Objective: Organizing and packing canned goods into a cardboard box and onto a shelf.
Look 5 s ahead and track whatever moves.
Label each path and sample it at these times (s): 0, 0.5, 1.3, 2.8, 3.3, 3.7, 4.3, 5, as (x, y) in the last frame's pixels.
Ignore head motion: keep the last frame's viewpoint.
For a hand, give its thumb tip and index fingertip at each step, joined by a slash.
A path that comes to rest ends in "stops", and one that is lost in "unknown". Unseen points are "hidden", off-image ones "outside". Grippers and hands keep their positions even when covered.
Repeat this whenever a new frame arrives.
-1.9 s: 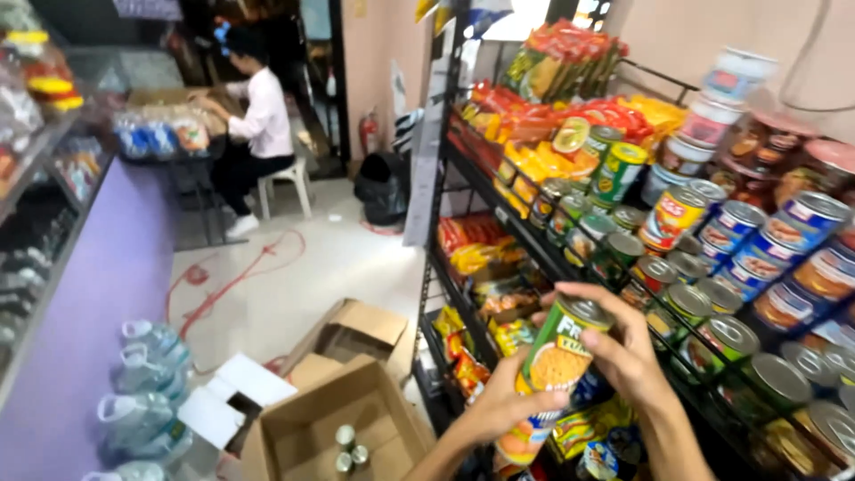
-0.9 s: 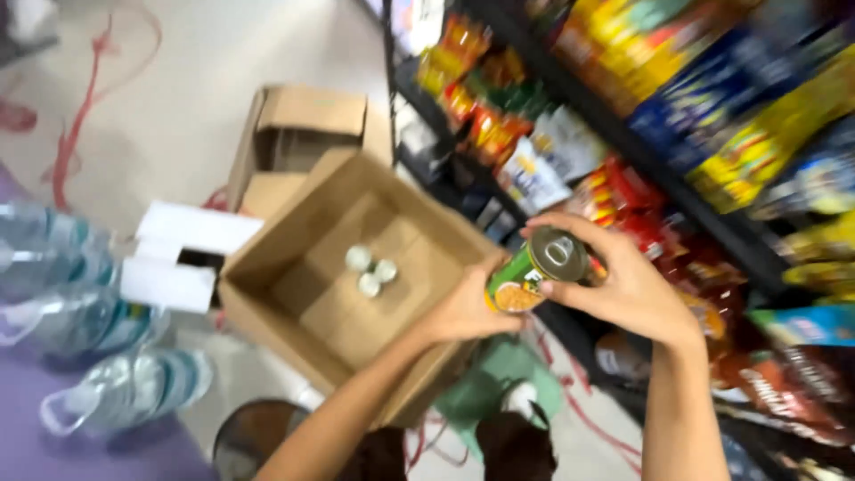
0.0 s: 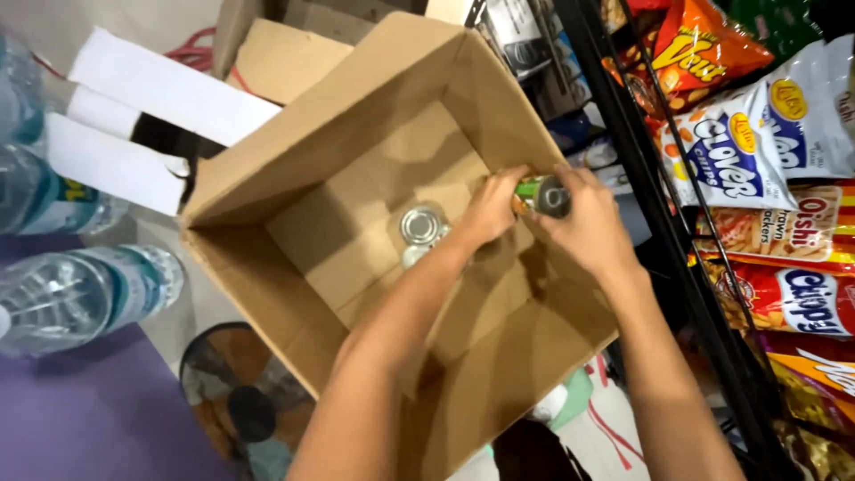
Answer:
green Fresca tuna can: (544, 196) (521, 193) (524, 196) (524, 196) hidden hidden hidden hidden
left hand: (515, 205)/(529, 174) (502, 205)/(516, 169) (506, 219)/(476, 161) unknown
right hand: (538, 217)/(556, 167) (524, 214)/(536, 167) (540, 219)/(550, 154) unknown

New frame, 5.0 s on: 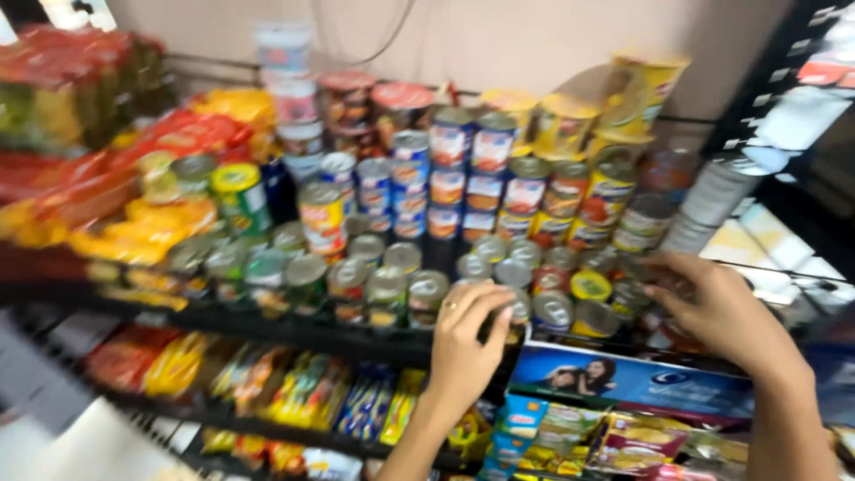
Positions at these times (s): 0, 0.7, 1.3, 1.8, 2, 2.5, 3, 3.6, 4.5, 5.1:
green Fresca tuna can: (196, 182) (196, 182) (196, 182) (196, 182) (196, 182) (193, 193) (166, 168) (96, 278) (222, 194) (633, 222)
green Fresca tuna can: hidden hidden hidden hidden hidden hidden hidden hidden (231, 62) (759, 218)
left hand: (507, 309)/(507, 296) (704, 345)/(689, 327) (577, 280)/(575, 270) (336, 271)/(323, 270) (204, 262)/(186, 256) (180, 228)/(137, 190) (158, 225)/(80, 184) (132, 277)/(83, 269) (245, 207)/(188, 178) (638, 206)/(659, 211)
right hand: (648, 292)/(644, 267) (828, 343)/(831, 310) (693, 307)/(696, 278) (422, 264)/(418, 242) (319, 236)/(317, 217) (170, 182)/(201, 156) (132, 180)/(161, 146) (204, 230)/(192, 210) (278, 84)/(265, 12) (819, 201)/(788, 152)

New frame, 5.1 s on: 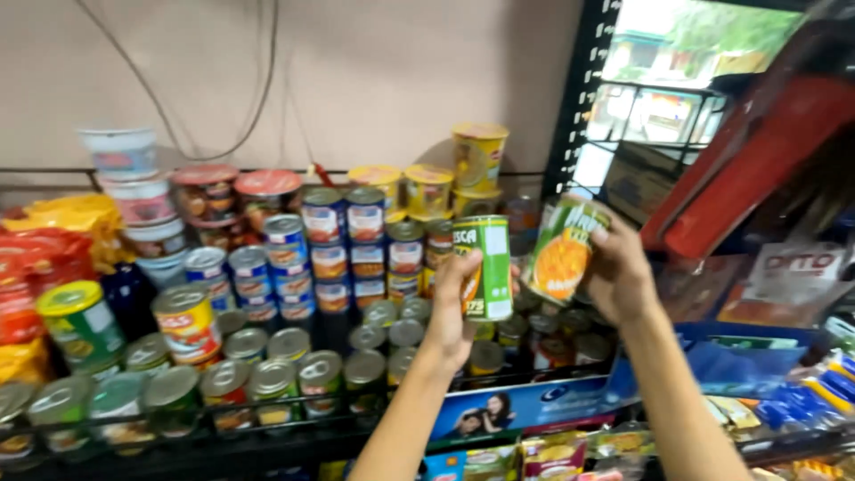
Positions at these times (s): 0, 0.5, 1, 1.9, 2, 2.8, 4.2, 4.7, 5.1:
green Fresca tuna can: (482, 267) (510, 291) (515, 343) (624, 436) (636, 438) (667, 476) outside outside outside
green Fresca tuna can: (565, 249) (557, 308) (584, 338) (696, 363) (708, 365) (707, 376) outside outside outside
left hand: (478, 255)/(496, 255) (505, 278)/(519, 279) (507, 329)/(510, 307) (636, 439)/(634, 388) (647, 437)/(646, 392) (668, 447)/(661, 406) outside outside outside
right hand: (593, 231)/(570, 197) (582, 286)/(559, 275) (609, 313)/(589, 290) (747, 368)/(735, 326) (761, 366)/(747, 327) (707, 401)/(756, 329) outside outside outside

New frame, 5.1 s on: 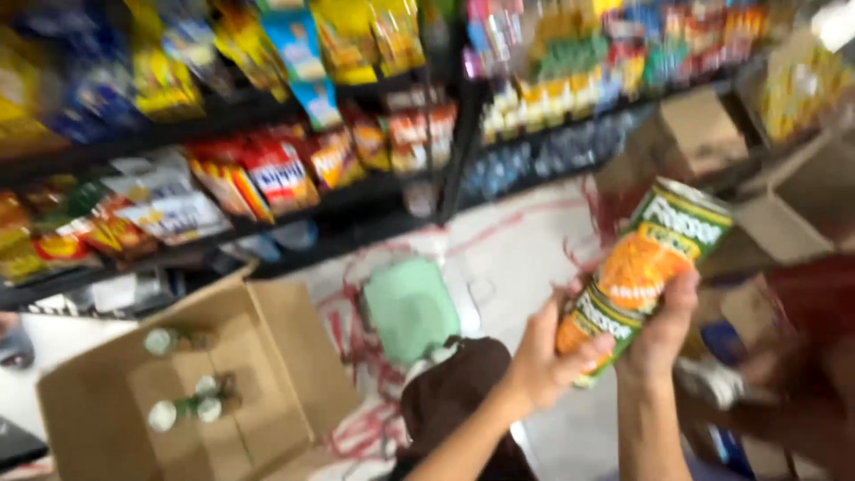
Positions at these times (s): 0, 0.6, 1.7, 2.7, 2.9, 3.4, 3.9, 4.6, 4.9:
large open cardboard box: (194, 394) (194, 394) (191, 388) (272, 350) (286, 344) (274, 351) (295, 348) stops
green Fresca tuna can: (594, 334) (461, 450) outside outside (144, 480) (182, 385) (261, 317) (243, 307) (241, 304)
green Fresca tuna can: (663, 249) (551, 373) (238, 439) (202, 459) (244, 440) (267, 370) (307, 318) (286, 295) (274, 293)
left hand: (609, 341)/(592, 291) (431, 386)/(431, 362) (114, 452)/(120, 431) (187, 428)/(189, 400) (206, 422)/(203, 395) (189, 395)/(156, 366) (260, 343)/(292, 321) (252, 332)/(256, 307) (251, 328)/(254, 305)
right hand: (702, 279)/(633, 246) (565, 413)/(520, 376) (228, 470)/(228, 429) outside/(198, 451) (230, 464)/(238, 434) (257, 382)/(265, 361) (303, 323)/(309, 317) (272, 304)/(290, 284) (278, 304)/(284, 281)

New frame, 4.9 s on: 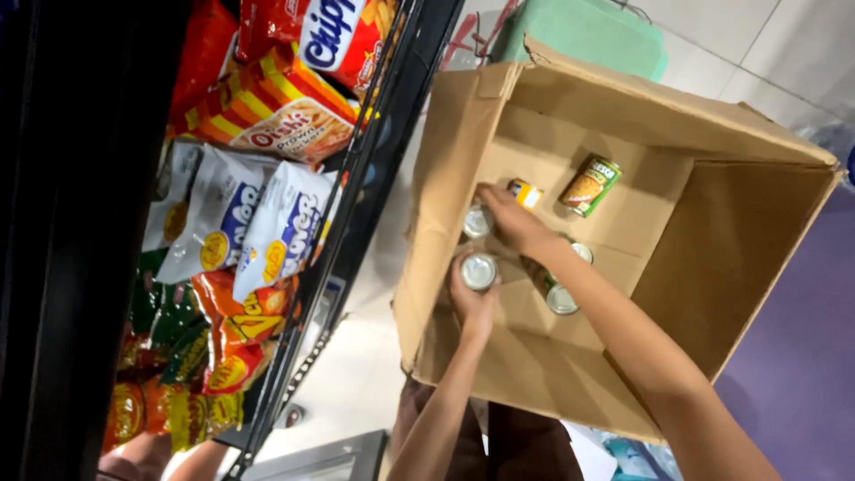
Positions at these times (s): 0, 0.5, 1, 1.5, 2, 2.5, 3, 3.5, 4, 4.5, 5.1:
green Fresca tuna can: (590, 186) (590, 186) (590, 186) (590, 186) (590, 186) (590, 186) (563, 197) (515, 237) (499, 241) stops
yellow-orange can: (522, 195) (522, 195) (522, 195) (511, 207) (510, 227) (491, 229) (492, 229) (489, 216) stops
green Fresca tuna can: (478, 271) (512, 248) (482, 234) (471, 227) stops
green Fresca tuna can: (477, 220) (478, 219) (477, 217) (477, 218) (463, 207) stops
stack of green-label cans: (560, 297) (560, 297) (560, 297) (560, 297) (560, 297) (560, 297) (560, 297) (560, 297) (560, 297) (560, 297) (530, 291)
dark-label can with silver lid: (535, 247) (535, 247) (535, 247) (535, 247) (535, 247) (535, 247) (535, 247) (535, 247) (535, 247) (535, 247) (523, 234)
dark green can with silver lid: (580, 254) (580, 254) (580, 254) (580, 254) (580, 254) (580, 254) (580, 254) (580, 254) (580, 254) (556, 253) hidden
left hand: (500, 280)/(471, 254) (503, 275)/(474, 238) (463, 239)/(483, 224) (469, 260)/(477, 261) (473, 251)/(485, 250) (471, 240)/(480, 231) (470, 239)/(477, 228) (473, 238)/(485, 227) (472, 246)/(479, 238) (499, 265)/(505, 262) (495, 256)/(500, 258)
right hand: (497, 227)/(478, 195) (500, 277)/(508, 227) (478, 264)/(482, 213) (520, 210)/(532, 178) (508, 251)/(506, 206) (572, 189)/(599, 171) (552, 214)/(575, 188) (505, 260)/(515, 220) (535, 247)/(541, 203) (561, 258)/(561, 235) (522, 258)/(523, 220)

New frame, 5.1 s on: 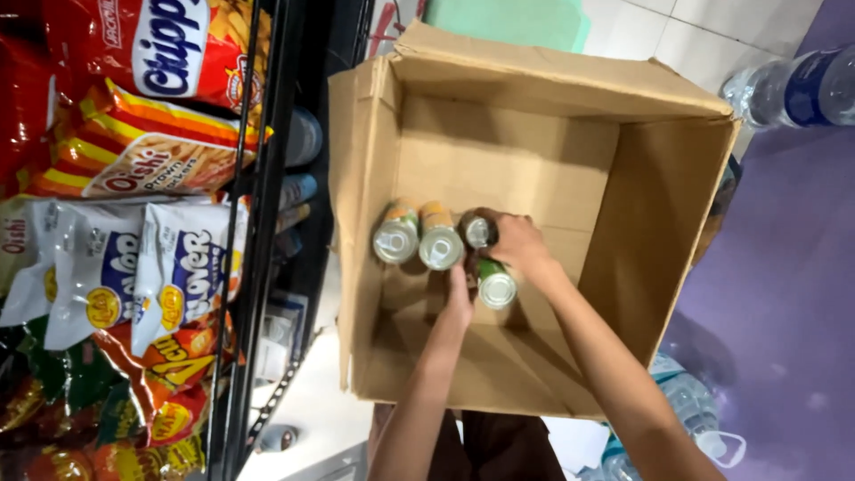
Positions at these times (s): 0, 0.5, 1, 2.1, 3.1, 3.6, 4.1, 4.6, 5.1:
stack of green-label cans: (494, 285) (494, 284) (493, 258) (479, 246) (472, 250) stops
dark-label can with silver lid: (478, 228) (509, 211) (508, 211) (508, 211) (503, 238) stops
dark green can with silver lid: hidden hidden (541, 224) (544, 219) (538, 226) (519, 256) stops
left hand: (461, 251)/(468, 252) (475, 256)/(486, 254) (469, 236)/(481, 233) (449, 239)/(460, 224) (477, 243)/(488, 239) (480, 238)/(498, 233) (480, 242)/(498, 236) (466, 265)/(479, 258) (433, 326)/(422, 306)
right hand: (479, 253)/(476, 214) (520, 244)/(518, 189) (514, 235)/(503, 228) (525, 220)/(531, 192) (551, 253)/(549, 213) (527, 286)/(537, 236) (520, 292)/(527, 230) (528, 300)/(537, 229) (601, 333)/(612, 292)

